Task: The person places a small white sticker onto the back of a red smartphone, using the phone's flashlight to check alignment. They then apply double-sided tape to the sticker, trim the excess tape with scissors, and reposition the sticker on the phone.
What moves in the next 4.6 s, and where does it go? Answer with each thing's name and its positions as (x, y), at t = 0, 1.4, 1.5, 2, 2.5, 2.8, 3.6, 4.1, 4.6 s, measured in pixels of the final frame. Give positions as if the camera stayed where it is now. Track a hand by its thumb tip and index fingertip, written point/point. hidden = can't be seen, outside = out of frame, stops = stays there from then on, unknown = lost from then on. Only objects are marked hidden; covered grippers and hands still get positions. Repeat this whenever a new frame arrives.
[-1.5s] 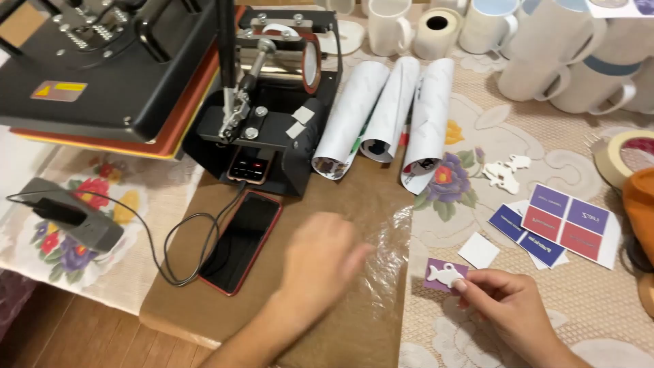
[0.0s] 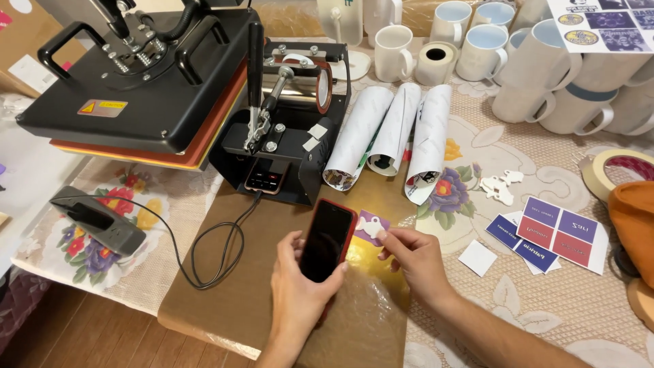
red smartphone with cat sticker: (327, 242) (403, 291) stops
purple paper square with white fish-shaped tag: (372, 228) (411, 239) (413, 237) (436, 249) (410, 237) (406, 247) (405, 248) (405, 245) (408, 243)
left hand: (344, 268)/(299, 233) (390, 257)/(404, 269) (395, 263)/(399, 253) (405, 245)/(412, 220) (403, 237)/(405, 227) (403, 244)/(405, 234) (389, 246)/(392, 243) (393, 243)/(396, 241) (393, 240)/(397, 239)
right hand: (380, 235)/(374, 238) (423, 242)/(418, 251) (427, 241)/(425, 251) (425, 256)/(430, 259) (431, 228)/(423, 231) (412, 245)/(416, 259) (418, 251)/(417, 254) (418, 250)/(415, 254) (420, 249)/(419, 249)

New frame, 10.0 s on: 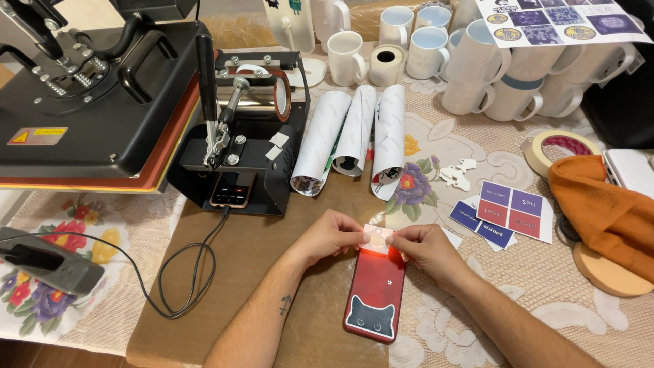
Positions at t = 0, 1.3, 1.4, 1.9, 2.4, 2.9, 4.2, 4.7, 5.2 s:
right hand: (389, 241)/(386, 240) (434, 233)/(431, 217) (506, 188)/(508, 172) (517, 216)/(524, 183) (517, 215)/(521, 186) (516, 204)/(519, 186) (458, 236)/(444, 230) (395, 258)/(385, 239) (376, 263)/(376, 244)

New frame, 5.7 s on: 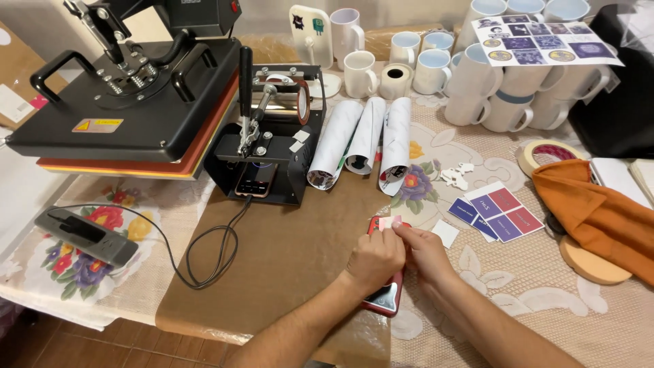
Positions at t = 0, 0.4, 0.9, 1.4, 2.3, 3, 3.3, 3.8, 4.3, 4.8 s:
purple paper square with white fish-shaped tag: (390, 224) (388, 233) (383, 228) (384, 227) (376, 224) hidden hidden hidden hidden hidden
small white-backed paper square: (445, 233) (445, 233) (445, 233) (445, 232) (392, 225) (384, 224) stops
left hand: (393, 239)/(391, 245) (378, 220)/(376, 210) (375, 228)/(377, 225) (376, 225)/(376, 222) (375, 223)/(375, 222) (377, 221)/(376, 219) (379, 221)/(378, 219) (380, 224)/(378, 219) (376, 221)/(373, 212) (378, 220)/(374, 215)
right hand: (394, 224)/(390, 236) (387, 235)/(392, 242) (392, 227)/(392, 232) (450, 243)/(453, 220) (403, 221)/(403, 221) (392, 222)/(398, 220) (392, 223)/(394, 226) (395, 224)/(396, 227) stops

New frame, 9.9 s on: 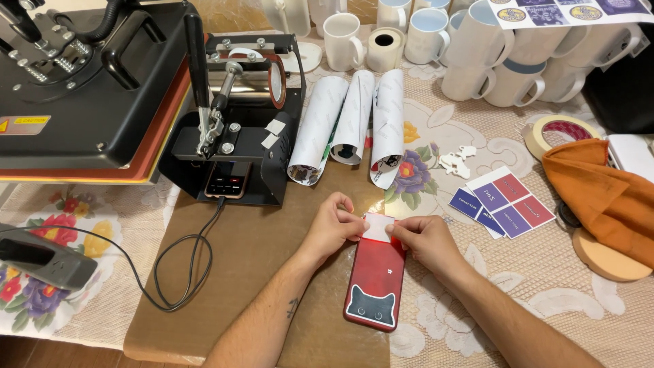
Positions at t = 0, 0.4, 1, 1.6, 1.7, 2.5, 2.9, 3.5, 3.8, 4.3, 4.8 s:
small white-backed paper square: (378, 227) (380, 226) (379, 226) (378, 230) (378, 230) (379, 229) (378, 228) (378, 229) (379, 225) (383, 223) (404, 203)
left hand: (367, 227)/(353, 210) (368, 226)/(357, 209) (372, 222)/(372, 206) (372, 222)/(370, 214) (372, 222)/(370, 214) (373, 228)/(370, 218) (373, 227)/(369, 219) (373, 225)/(368, 220) (374, 226)/(371, 219) (373, 220)/(374, 220) (368, 227)/(368, 223)
right hand: (388, 228)/(389, 230) (389, 228)/(389, 229) (387, 225)/(386, 227) (388, 229)/(387, 229) (388, 230)/(387, 229) (389, 228)/(388, 228) (388, 229)/(387, 228) (388, 229)/(387, 226) (389, 225)/(388, 225) (391, 223)/(390, 223) (416, 205)/(415, 209)

